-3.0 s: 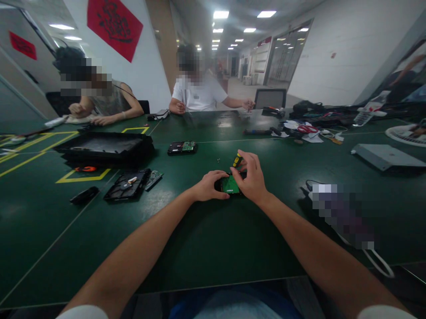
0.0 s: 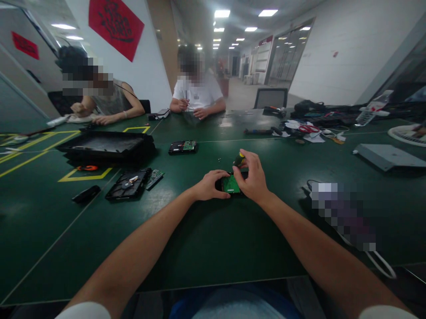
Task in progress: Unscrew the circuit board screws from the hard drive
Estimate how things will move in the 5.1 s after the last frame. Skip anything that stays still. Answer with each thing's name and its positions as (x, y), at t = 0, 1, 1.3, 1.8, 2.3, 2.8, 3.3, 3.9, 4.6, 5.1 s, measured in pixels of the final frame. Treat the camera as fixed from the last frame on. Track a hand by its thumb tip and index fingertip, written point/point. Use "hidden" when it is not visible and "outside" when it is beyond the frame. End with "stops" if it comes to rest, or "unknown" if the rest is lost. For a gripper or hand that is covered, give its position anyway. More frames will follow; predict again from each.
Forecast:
hard drive with green circuit board: (232, 184) (232, 184) (231, 185) (232, 185) (232, 184) (232, 184) (231, 185) (232, 185) (237, 188) (237, 192)
left hand: (229, 198)/(231, 175) (229, 198)/(232, 175) (229, 198)/(232, 175) (229, 198)/(231, 175) (229, 198)/(231, 175) (229, 197)/(231, 175) (229, 198)/(231, 175) (230, 198)/(232, 175) (235, 201)/(236, 177) (234, 205)/(236, 180)

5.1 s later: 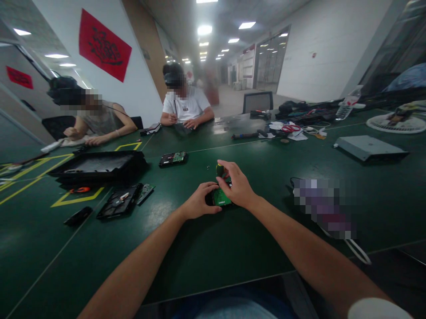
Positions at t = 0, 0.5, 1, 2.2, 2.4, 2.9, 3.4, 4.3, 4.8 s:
left hand: (220, 210)/(221, 185) (216, 215)/(216, 190) (216, 216)/(217, 191) (217, 216)/(216, 190) (216, 216)/(216, 190) (217, 216)/(216, 190) (217, 216)/(215, 189) (217, 221)/(214, 187) (216, 219)/(212, 191)
right hand: (221, 178)/(218, 161) (213, 171)/(210, 163) (222, 172)/(219, 160) (219, 177)/(216, 162) (217, 178)/(216, 164) (218, 178)/(218, 162) stops

